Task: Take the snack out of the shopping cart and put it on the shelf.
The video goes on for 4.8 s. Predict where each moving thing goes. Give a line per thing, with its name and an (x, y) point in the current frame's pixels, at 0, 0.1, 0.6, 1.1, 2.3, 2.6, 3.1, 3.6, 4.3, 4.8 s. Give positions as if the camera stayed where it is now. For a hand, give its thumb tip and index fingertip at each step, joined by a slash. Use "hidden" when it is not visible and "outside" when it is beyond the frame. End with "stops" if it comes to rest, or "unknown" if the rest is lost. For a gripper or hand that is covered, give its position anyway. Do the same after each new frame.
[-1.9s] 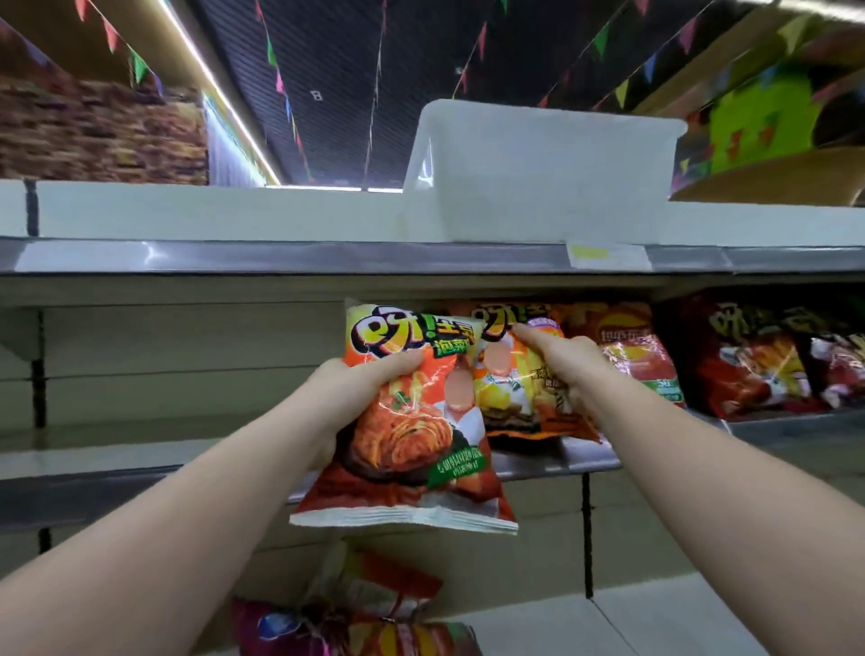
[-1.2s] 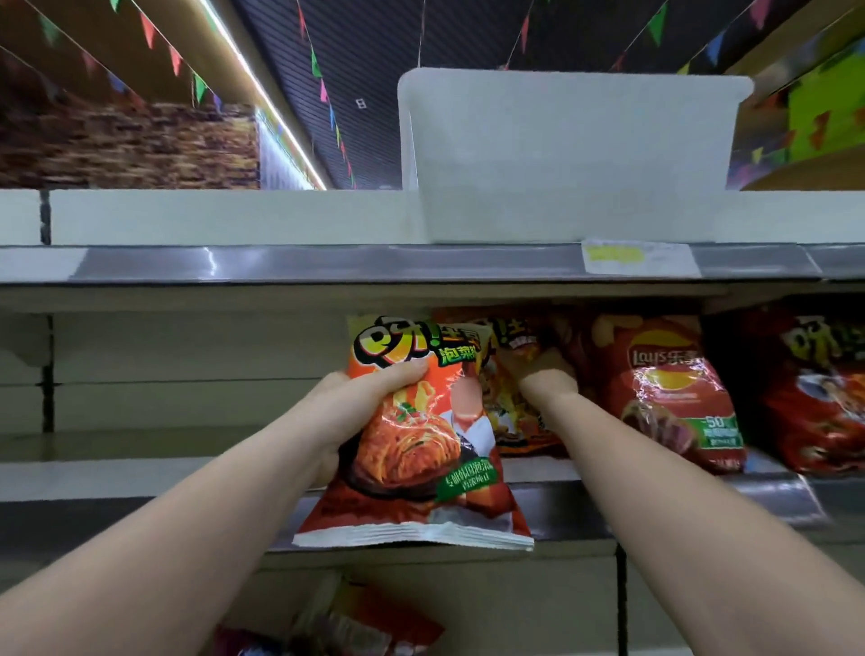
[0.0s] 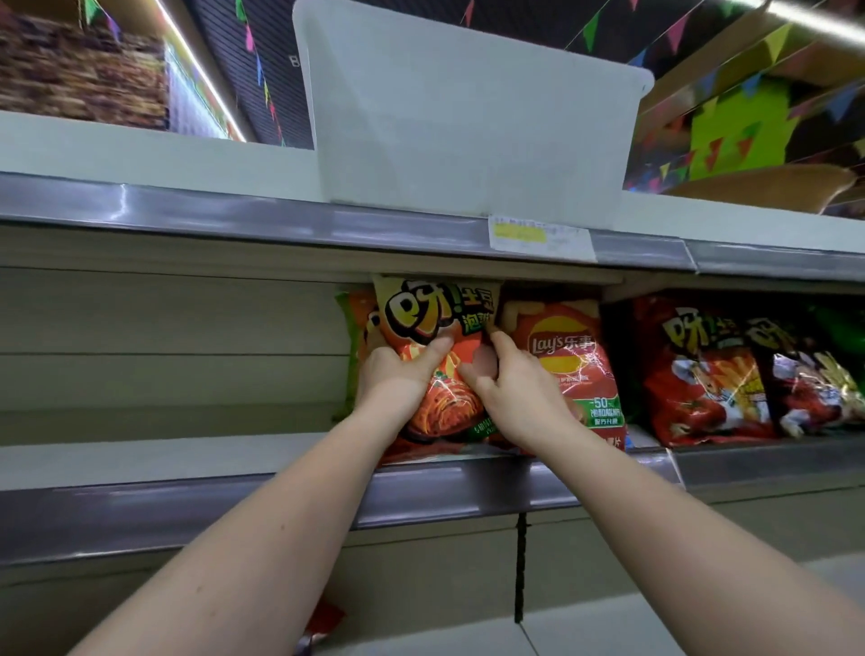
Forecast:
yellow-red kimchi chip bag: (439, 368) (437, 369) (439, 367) (466, 373) hidden hidden hidden hidden hidden hidden
left hand: (448, 333)/(413, 356) (448, 331)/(410, 356) (434, 335)/(366, 336) (134, 430)/(98, 414) unknown
right hand: (458, 358)/(487, 320) (460, 361)/(486, 323) (457, 354)/(483, 306) (213, 456)/(214, 390) unknown

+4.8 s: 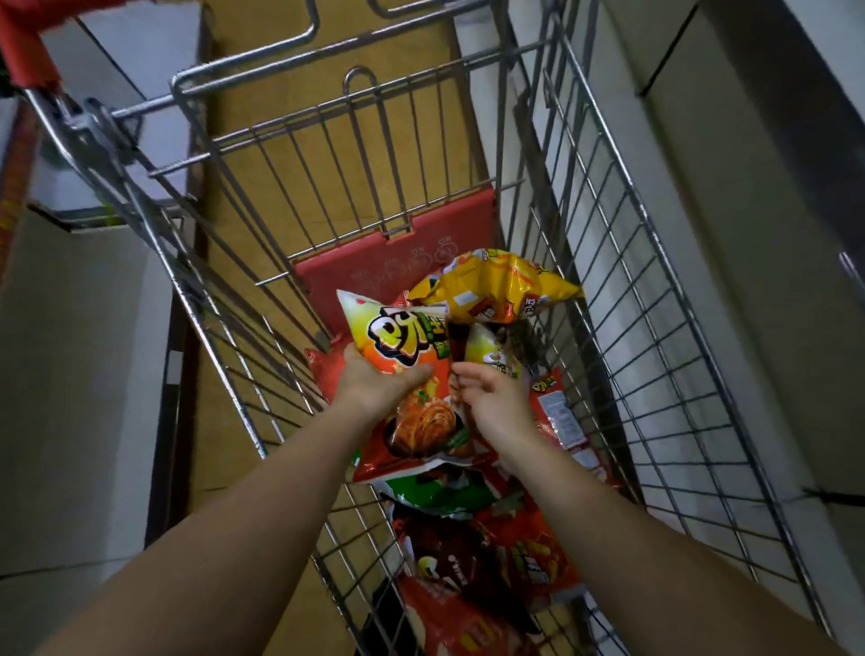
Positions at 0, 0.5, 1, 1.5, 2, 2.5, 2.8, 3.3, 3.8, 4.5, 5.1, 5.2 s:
yellow-red kimchi chip bag: (408, 385) (415, 388) (419, 380) (459, 398) (469, 409) (440, 369) (390, 305) hidden hidden hidden hidden hidden
yellow-red kimchi chip bag: (493, 365) (492, 380) (511, 411) (519, 433) (520, 419) (518, 346) (516, 252) outside hidden hidden hidden hidden
left hand: (436, 361)/(367, 342) (442, 366)/(379, 334) (453, 369)/(388, 327) (493, 400)/(424, 348) (505, 411)/(433, 358) (491, 370)/(390, 303) (475, 294)/(287, 196) unknown
right hand: (467, 387)/(447, 365) (471, 382)/(507, 364) (515, 420)/(542, 379) (549, 444)/(559, 402) (517, 437)/(555, 413) (521, 390)/(569, 346) (533, 311)/(596, 246) unknown

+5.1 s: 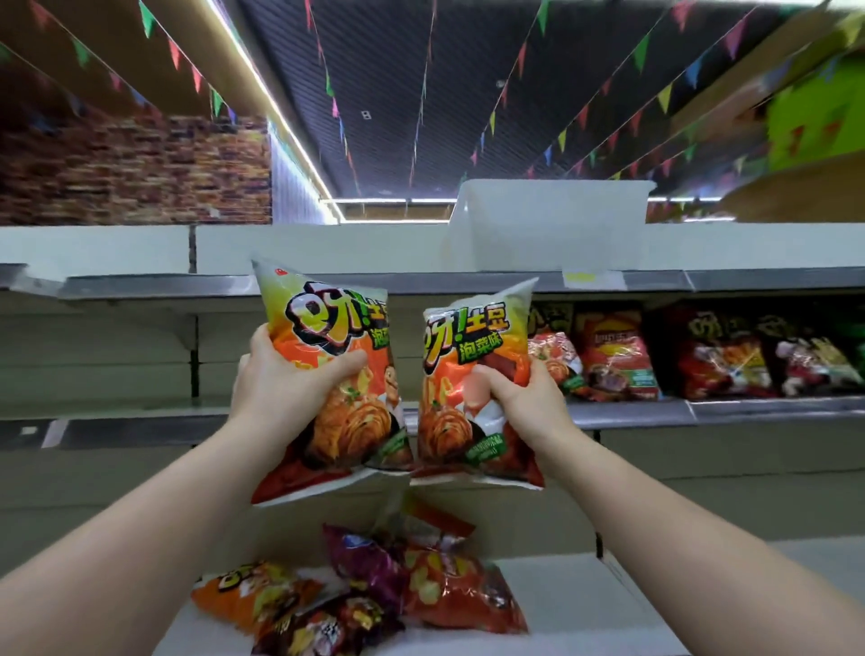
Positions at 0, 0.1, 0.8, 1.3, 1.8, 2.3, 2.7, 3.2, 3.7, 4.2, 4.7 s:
yellow-red kimchi chip bag: (335, 385) (341, 377) (365, 359) (395, 351) (404, 359) (428, 356) (433, 358) (428, 356) (437, 360) hidden hidden
yellow-red kimchi chip bag: (476, 385) (480, 382) (444, 354) (439, 349) (442, 337) hidden hidden hidden hidden hidden hidden
left hand: (370, 348)/(288, 322) (376, 335)/(315, 329) (378, 326)/(373, 352) (396, 327)/(398, 349) (410, 335)/(411, 353) (436, 334)/(419, 331) (438, 339)/(410, 332) (412, 337)/(384, 327) (283, 370)/(264, 362) outside outside
right hand: (470, 364)/(494, 358) (470, 354)/(493, 354) (438, 340)/(440, 357) (437, 345)/(435, 348) (432, 341)/(437, 334) (458, 327)/(463, 317) (458, 333)/(465, 318) (444, 333)/(445, 313) (319, 373)/(311, 351) (29, 476)/(29, 452) outside

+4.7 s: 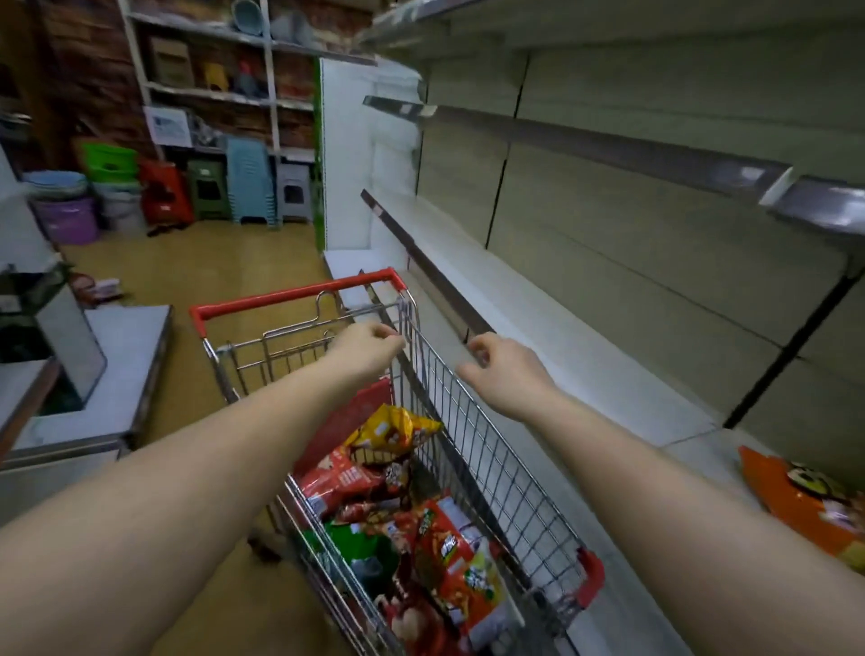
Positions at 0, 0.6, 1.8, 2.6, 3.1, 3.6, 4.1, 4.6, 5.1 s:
green chip bag: (349, 548) (349, 548) (346, 557) (387, 522) (351, 514) (354, 515) (355, 508) (365, 477) (381, 482)
red tomato chip bag: (401, 527) (401, 527) (401, 527) (401, 527) (401, 527) (395, 544) (398, 538) (418, 497) (440, 529)
left hand: (403, 332)/(405, 337) (393, 463)/(390, 470) (363, 520)/(324, 561) (400, 516)/(379, 512) (374, 509)/(322, 499) (371, 521)/(326, 498) (375, 521)/(331, 492) (378, 493)/(348, 452) (384, 503)/(369, 459)
right hand: (455, 357)/(464, 339) (419, 463)/(420, 456) (383, 555)/(370, 530) (417, 511)/(415, 508) (408, 527)/(409, 526) (394, 555)/(406, 561) (395, 563)/(402, 567) (423, 501)/(426, 488) (436, 520)/(429, 510)

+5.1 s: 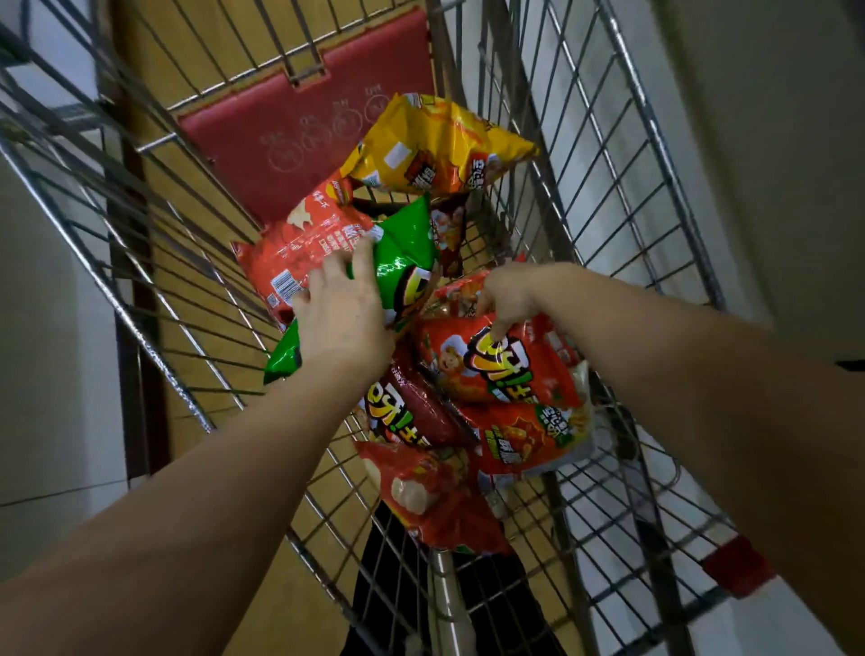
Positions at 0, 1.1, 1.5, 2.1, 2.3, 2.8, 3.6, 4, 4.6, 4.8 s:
green chip bag: (392, 271) (408, 276) (399, 275) (325, 65) outside hidden hidden hidden hidden hidden
red tomato chip bag: (493, 358) (475, 331) (474, 322) (525, 169) outside hidden hidden hidden hidden hidden
left hand: (393, 315)/(364, 227) (415, 320)/(380, 239) (413, 321)/(362, 237) (387, 150)/outside outside unknown
right hand: (491, 338)/(483, 307) (438, 328)/(483, 340) (456, 322)/(490, 319) (505, 163)/(574, 143) outside unknown

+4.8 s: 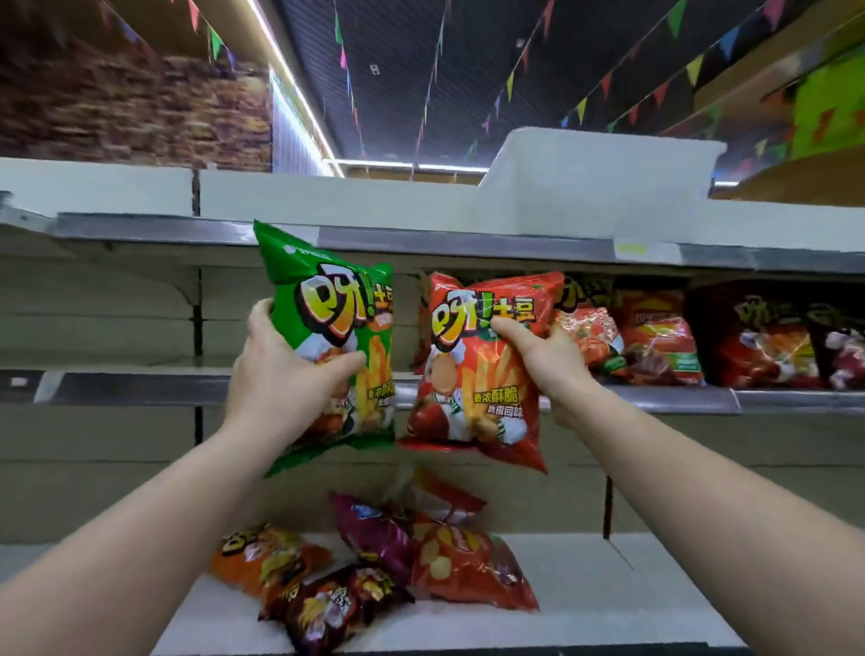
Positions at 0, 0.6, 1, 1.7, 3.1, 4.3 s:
green chip bag: (334, 345) (361, 321) (375, 333) (394, 351) (369, 320) (365, 308)
red tomato chip bag: (480, 368) (483, 328) (472, 329) (466, 318) stops
left hand: (363, 350)/(283, 296) (379, 308)/(357, 303) (387, 318)/(378, 321) (411, 329)/(391, 334) (366, 328)/(365, 326) (313, 325)/(303, 304)
right hand: (479, 312)/(508, 328) (489, 280)/(498, 310) (480, 293)/(489, 314) (420, 310)/(422, 309) (384, 315)/(392, 315) (333, 337)/(340, 325)

